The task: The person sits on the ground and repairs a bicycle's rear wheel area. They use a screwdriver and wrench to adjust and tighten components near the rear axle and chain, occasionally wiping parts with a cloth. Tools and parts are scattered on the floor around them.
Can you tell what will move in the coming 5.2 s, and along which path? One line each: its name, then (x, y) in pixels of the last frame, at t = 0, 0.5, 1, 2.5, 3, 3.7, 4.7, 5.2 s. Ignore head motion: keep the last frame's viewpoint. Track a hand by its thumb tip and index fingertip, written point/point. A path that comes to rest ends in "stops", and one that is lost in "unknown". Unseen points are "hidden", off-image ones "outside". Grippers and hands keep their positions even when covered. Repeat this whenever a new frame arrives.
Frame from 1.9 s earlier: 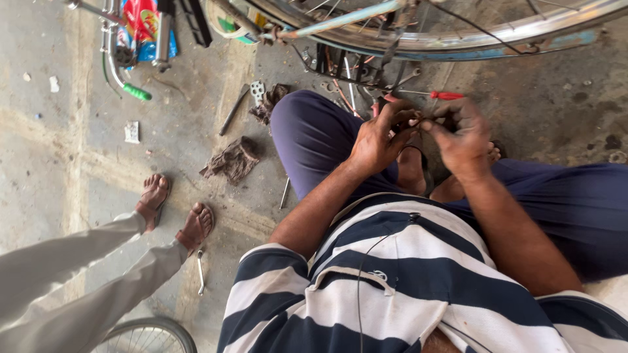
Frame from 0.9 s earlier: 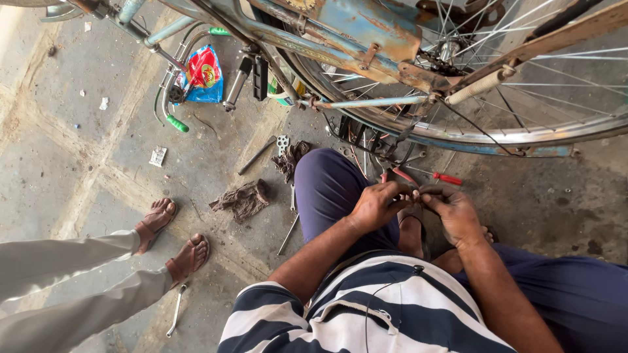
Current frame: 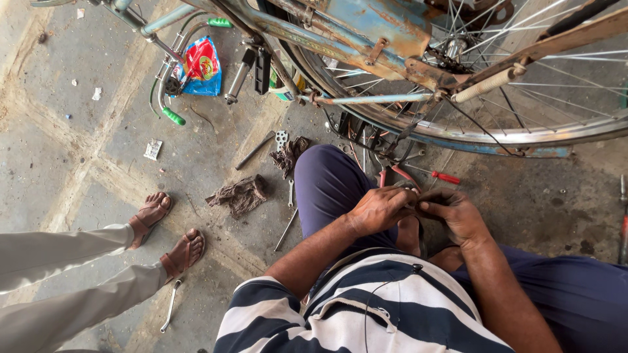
small metal clamp with bolt: (416, 202) (418, 197) (417, 195) (424, 175) hidden hidden (423, 198) (410, 197)
left hand: (412, 215)/(412, 199) (411, 206)/(410, 191) (412, 204)/(410, 191) (421, 186)/(414, 175) (425, 184)/(417, 158) (422, 177)/(414, 170) (421, 204)/(427, 191) (408, 195)/(414, 191)
right hand: (424, 206)/(422, 198) (426, 200)/(424, 193) (424, 197)/(423, 189) (442, 172)/(435, 170) (436, 169)/(434, 168) (457, 139)/(457, 140) (426, 202)/(415, 196) (418, 204)/(414, 199)

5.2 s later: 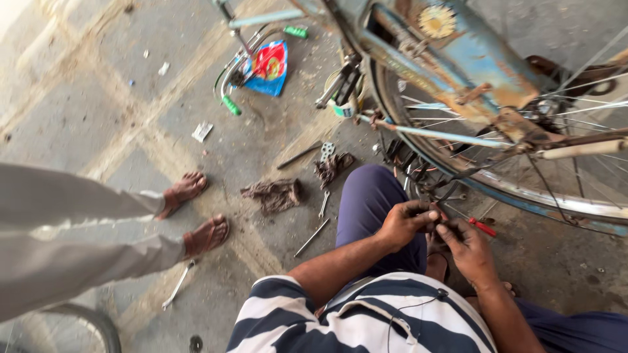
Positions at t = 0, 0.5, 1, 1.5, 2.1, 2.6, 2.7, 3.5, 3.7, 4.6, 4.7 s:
small metal clamp with bolt: (435, 217) (450, 220) (452, 217) (449, 227) (445, 227) (439, 226) (439, 223) (445, 222) (449, 221) (461, 212) (460, 215)
left hand: (435, 212)/(440, 212) (445, 217)/(450, 211) (445, 213)/(449, 210) (441, 216)/(451, 217) (437, 215)/(450, 224) (434, 210)/(446, 215) (435, 211)/(447, 215) (440, 213)/(446, 216) (439, 217)/(446, 216) (449, 212)/(457, 207) (451, 211)/(460, 206)
right hand: (441, 226)/(437, 221) (456, 221)/(459, 217) (465, 223)/(461, 212) (454, 232)/(465, 221) (454, 232)/(464, 227) (443, 232)/(455, 230) (446, 230)/(455, 228) (453, 226)/(462, 223) (455, 224)/(464, 221) (468, 219)/(476, 214) (467, 219)/(475, 214)

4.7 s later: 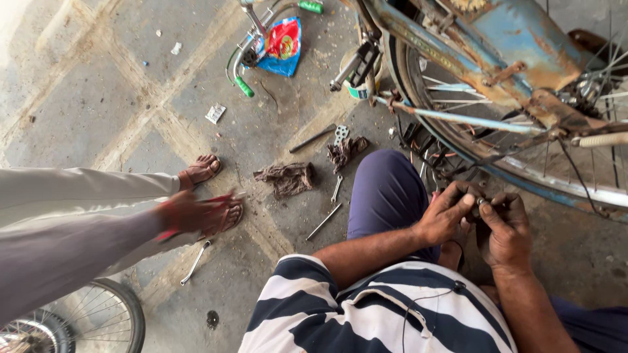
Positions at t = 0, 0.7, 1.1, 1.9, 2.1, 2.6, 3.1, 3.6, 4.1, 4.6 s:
small metal clamp with bolt: (479, 202) (481, 199) (474, 198) (470, 200) (466, 190) (468, 183) (470, 175) (473, 172) (495, 151) (493, 147)
left hand: (469, 197)/(479, 193) (474, 192)/(482, 195) (467, 191)/(477, 196) (460, 199)/(468, 196) (459, 184)/(465, 180) (448, 189)/(453, 179) (463, 178)/(474, 161) (469, 163)/(470, 154) (486, 151)/(488, 145) (488, 143)/(484, 139)
right hand: (486, 206)/(495, 201) (484, 204)/(497, 199) (481, 202)/(492, 199) (479, 207)/(488, 203) (476, 197)/(482, 197) (479, 191)/(473, 181) (467, 184)/(478, 176) (497, 183)/(504, 172) (495, 154)/(511, 147) (495, 153)/(504, 151)

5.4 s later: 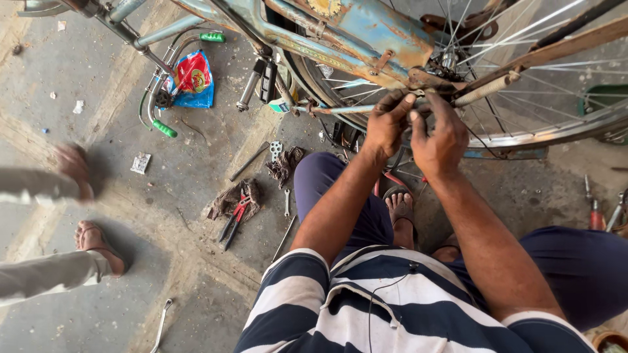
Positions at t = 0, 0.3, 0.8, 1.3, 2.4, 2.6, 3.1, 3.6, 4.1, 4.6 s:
small metal clamp with bolt: (417, 98) (425, 92) (423, 80) (420, 84) (410, 89) (408, 88) (418, 82) (446, 78) (454, 75) (458, 75)
left hand: (409, 97)/(411, 93) (417, 98)/(413, 90) (416, 86)/(401, 86) (409, 93)/(400, 91) (402, 91)/(393, 101) (401, 88)/(395, 95) (404, 87)/(401, 92) (438, 87)/(425, 88) (445, 85)/(431, 85) (427, 74)/(428, 79)
right hand: (414, 112)/(430, 91) (426, 100)/(452, 74) (421, 90)/(444, 65) (418, 94)/(441, 69) (423, 172)/(444, 143) (420, 170)/(434, 145) (452, 130)/(454, 120) (459, 80)/(467, 47) (468, 73)/(475, 55) (464, 77)/(479, 56)

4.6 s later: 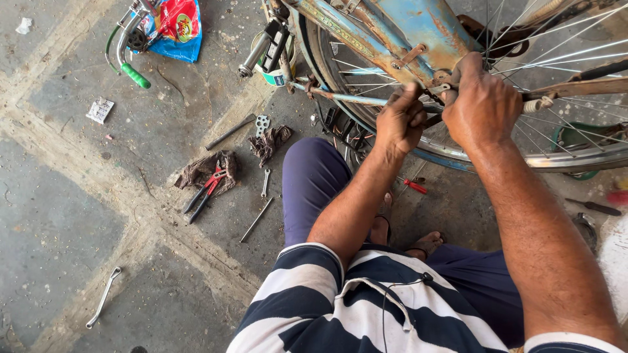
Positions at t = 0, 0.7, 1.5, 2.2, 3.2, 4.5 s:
small metal clamp with bolt: (441, 88) (441, 90) (439, 92) (449, 83) (457, 76) hidden
left hand: (410, 83)/(409, 88) (431, 97)/(410, 81) (430, 99)/(416, 82) (422, 74)/(402, 52) (415, 98)/(400, 93) (455, 80)/(457, 55)
right hand: (445, 91)/(462, 73) (447, 90)/(461, 77) (449, 85)/(458, 81) (463, 82)/(469, 81) (468, 73)/(473, 74) (461, 82)/(477, 63)

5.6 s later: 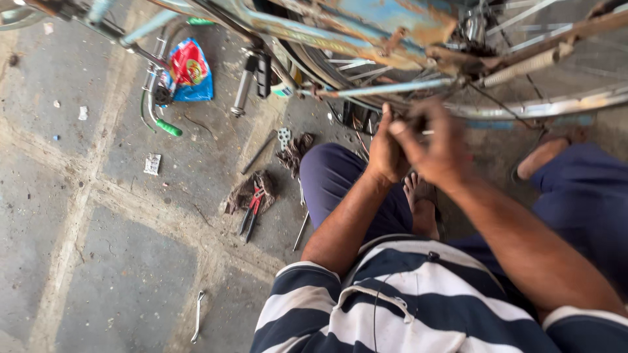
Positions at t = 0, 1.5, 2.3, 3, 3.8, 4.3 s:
long screwdriver: hidden (372, 158) (372, 158) (464, 150) (403, 146) (389, 131)
left hand: (385, 113)/(416, 110) (269, 168)/(278, 175) (291, 160)/(292, 161) (394, 88)/(385, 78) (371, 77)/(385, 75) (376, 74)/(386, 79)
right hand: (397, 126)/(413, 115) (397, 187)/(393, 183) (387, 189)/(392, 182) (470, 178)/(474, 158) (426, 181)/(421, 162) (430, 172)/(418, 144)

